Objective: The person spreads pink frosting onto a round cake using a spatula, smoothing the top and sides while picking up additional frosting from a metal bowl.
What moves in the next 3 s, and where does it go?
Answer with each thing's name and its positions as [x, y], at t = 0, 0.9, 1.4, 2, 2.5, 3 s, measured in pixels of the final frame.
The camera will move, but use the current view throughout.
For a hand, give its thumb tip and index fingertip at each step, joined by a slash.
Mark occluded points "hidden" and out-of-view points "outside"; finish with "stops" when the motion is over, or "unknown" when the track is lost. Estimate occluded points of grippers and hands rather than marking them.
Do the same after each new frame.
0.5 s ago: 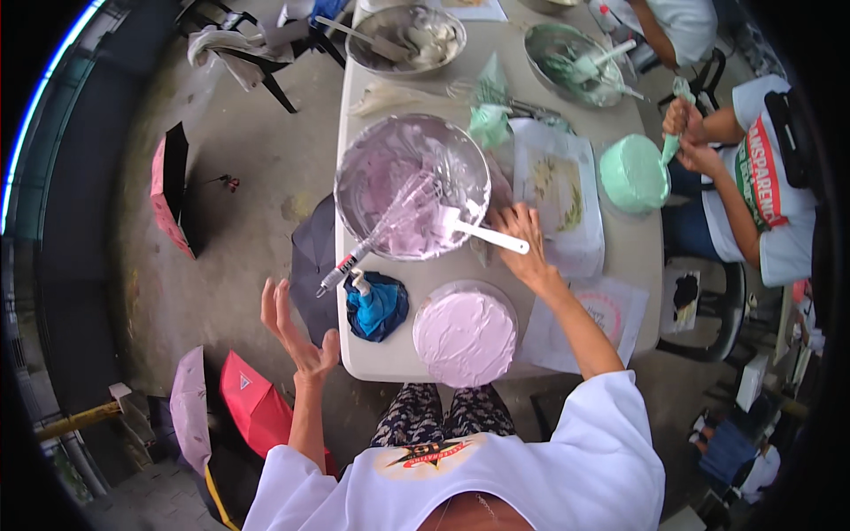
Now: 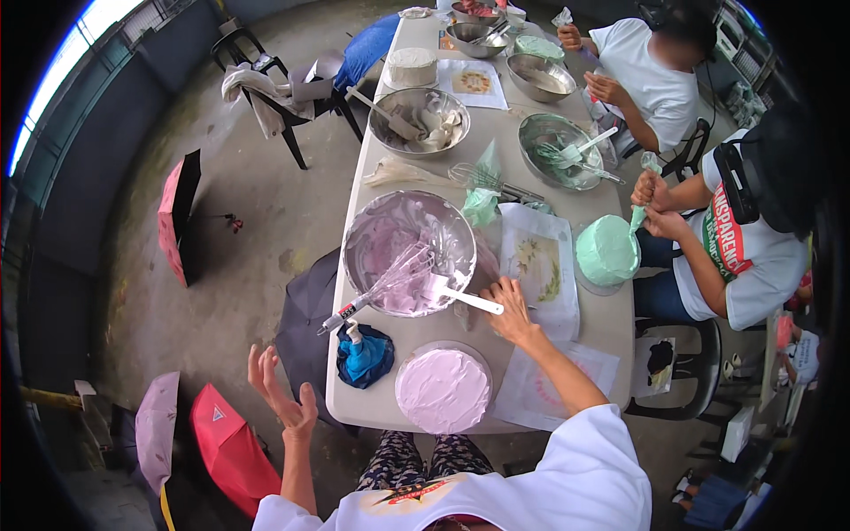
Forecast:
pink frosting piping bag: [481, 275] [485, 284] [489, 285] [470, 330] [462, 328] [430, 364]
left hand: [306, 381]/[266, 352] [379, 357]/[380, 331] [430, 327]/[438, 316] [427, 313]/[435, 311] [410, 313]/[423, 307] [372, 327]/[400, 318]
right hand: [488, 306]/[487, 298] [479, 334]/[473, 324] [455, 332]/[454, 318] [480, 348]/[479, 310] [482, 345]/[475, 315] [446, 374]/[425, 344]

